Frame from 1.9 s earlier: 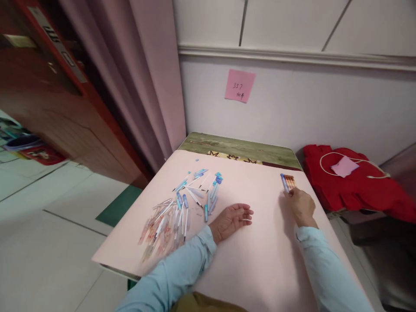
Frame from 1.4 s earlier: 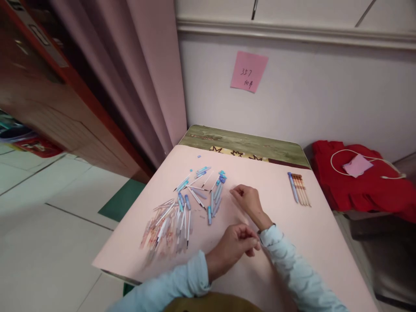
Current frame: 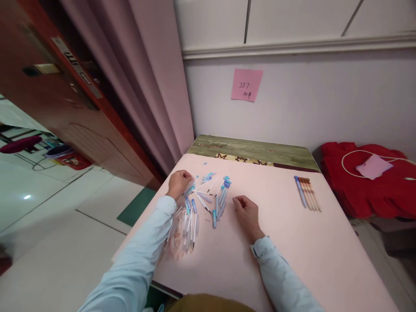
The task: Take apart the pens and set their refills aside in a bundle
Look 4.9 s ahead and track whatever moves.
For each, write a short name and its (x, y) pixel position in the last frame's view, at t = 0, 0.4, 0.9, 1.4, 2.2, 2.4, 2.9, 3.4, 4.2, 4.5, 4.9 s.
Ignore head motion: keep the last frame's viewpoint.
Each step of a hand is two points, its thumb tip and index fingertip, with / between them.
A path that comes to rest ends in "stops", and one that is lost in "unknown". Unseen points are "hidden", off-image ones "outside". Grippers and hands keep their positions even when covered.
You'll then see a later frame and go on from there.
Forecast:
lavender pen barrel: (222, 210) (222, 210) hidden hidden (234, 198) (234, 198) (237, 196) (235, 195) (235, 195) (240, 196) (253, 195)
white pen refill: hidden hidden hidden hidden hidden hidden hidden (225, 175) (232, 177) (239, 188) (247, 187)
left hand: (191, 178)/(190, 179) (204, 186)/(204, 185) (222, 206)/(220, 209) (227, 198)/(224, 204) (199, 188)/(199, 189) (210, 186)/(212, 187) (214, 186)/(215, 183) (232, 181)/(229, 184) (238, 186)/(234, 187) (228, 180)/(230, 185) (190, 175)/(195, 179)
right hand: (235, 199)/(233, 202) (235, 198)/(234, 202) (235, 198)/(234, 202) (238, 202)/(236, 204) (237, 204)/(234, 201) (238, 205)/(235, 201) (240, 202)/(237, 199) (239, 202)/(236, 201) (239, 203)/(236, 199) (242, 201)/(239, 197) (258, 199)/(255, 195)

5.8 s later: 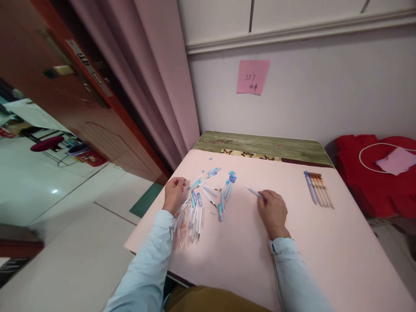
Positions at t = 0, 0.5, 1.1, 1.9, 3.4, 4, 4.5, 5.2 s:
lavender pen barrel: (210, 192) (210, 192) (210, 192) hidden (232, 192) (235, 196) (242, 192) (241, 192)
left hand: (185, 178)/(186, 181) (201, 178)/(201, 178) (208, 178)/(208, 177) (211, 182)/(209, 180) (235, 197)/(231, 185) (218, 191)/(214, 186) (207, 206)/(209, 209) (213, 213)/(215, 216)
right hand: (262, 197)/(259, 193) (261, 194)/(258, 192) (265, 190)/(262, 189) (292, 189)/(288, 188) (238, 201)/(236, 198) (238, 204)/(236, 202) (245, 200)/(242, 198) (244, 199)/(242, 198)

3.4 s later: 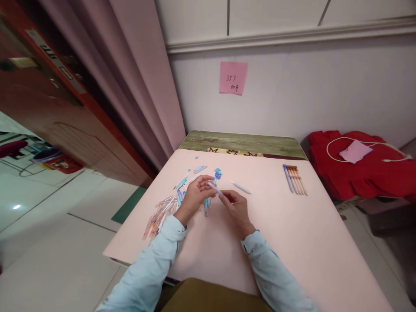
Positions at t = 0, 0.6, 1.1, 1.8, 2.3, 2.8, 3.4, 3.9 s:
lavender pen barrel: (215, 188) (219, 192) (226, 187) (225, 187) (226, 187) (225, 186) stops
left hand: (218, 191)/(214, 181) (201, 187)/(198, 183) (191, 205)/(194, 207) (198, 211)/(200, 213) (199, 195)/(201, 198) (198, 185)/(201, 185) (198, 175)/(200, 176) (200, 175)/(203, 176)

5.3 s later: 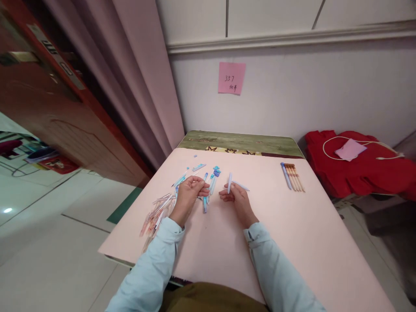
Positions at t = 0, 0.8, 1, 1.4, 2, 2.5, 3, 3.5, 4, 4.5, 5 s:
lavender pen barrel: (229, 183) (273, 177) (268, 175) (258, 174) (227, 189) (224, 191) (223, 191) (225, 189) (227, 183) stops
left hand: (206, 182)/(202, 182) (213, 197)/(208, 195) (202, 189)/(199, 190) (178, 180)/(176, 182) (171, 179)/(170, 181) (167, 179)/(166, 180) (197, 200)/(196, 202) (196, 198)/(197, 200) (200, 197)/(201, 197) (204, 200)/(205, 202) (198, 196)/(202, 199)
right hand: (232, 185)/(225, 187) (270, 179)/(271, 179) (262, 179)/(264, 180) (255, 180)/(255, 178) (232, 192)/(231, 190) (229, 193)/(227, 193) (229, 194)/(228, 193) (230, 194)/(229, 193) (217, 196)/(216, 196) (209, 205)/(209, 207) (216, 203)/(216, 205)

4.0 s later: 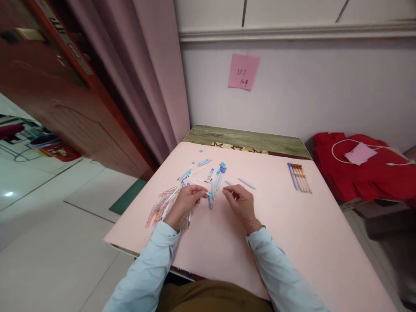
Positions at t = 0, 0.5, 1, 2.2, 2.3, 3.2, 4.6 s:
white pen refill: hidden hidden hidden (218, 193) (219, 190) (224, 183) (235, 179)
left hand: (208, 192)/(208, 192) (212, 195)/(212, 197) (204, 191)/(208, 194) (216, 193)/(220, 194) (212, 190)/(215, 191) (188, 174)/(189, 176) (176, 178)/(176, 180)
right hand: (225, 191)/(224, 191) (216, 200)/(215, 202) (222, 199)/(222, 200) (223, 193)/(221, 194) (227, 191)/(224, 193) (229, 194)/(231, 197) (241, 194)/(240, 193)

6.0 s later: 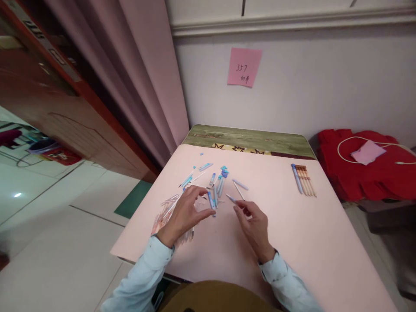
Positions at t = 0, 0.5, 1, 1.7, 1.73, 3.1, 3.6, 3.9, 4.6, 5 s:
blue and clear pen cap: (211, 201) (228, 207) (214, 200) (192, 190) (189, 188) (161, 188) (171, 188) (183, 188) (211, 201) (212, 205)
left hand: (215, 211)/(210, 195) (227, 210)/(227, 205) (210, 194)/(211, 192) (190, 189)/(192, 187) (187, 188)/(189, 186) (160, 189)/(160, 186) (170, 188)/(171, 185) (180, 189)/(181, 186) (208, 196)/(208, 197) (210, 201)/(210, 203)
right hand: (237, 207)/(236, 203) (231, 212)/(231, 216) (233, 211)/(229, 216) (236, 210)/(234, 213) (236, 211)/(235, 212) (221, 201)/(219, 203) (219, 203)/(216, 201) (220, 202)/(219, 206) (219, 207)/(216, 208) (219, 211)/(215, 211)

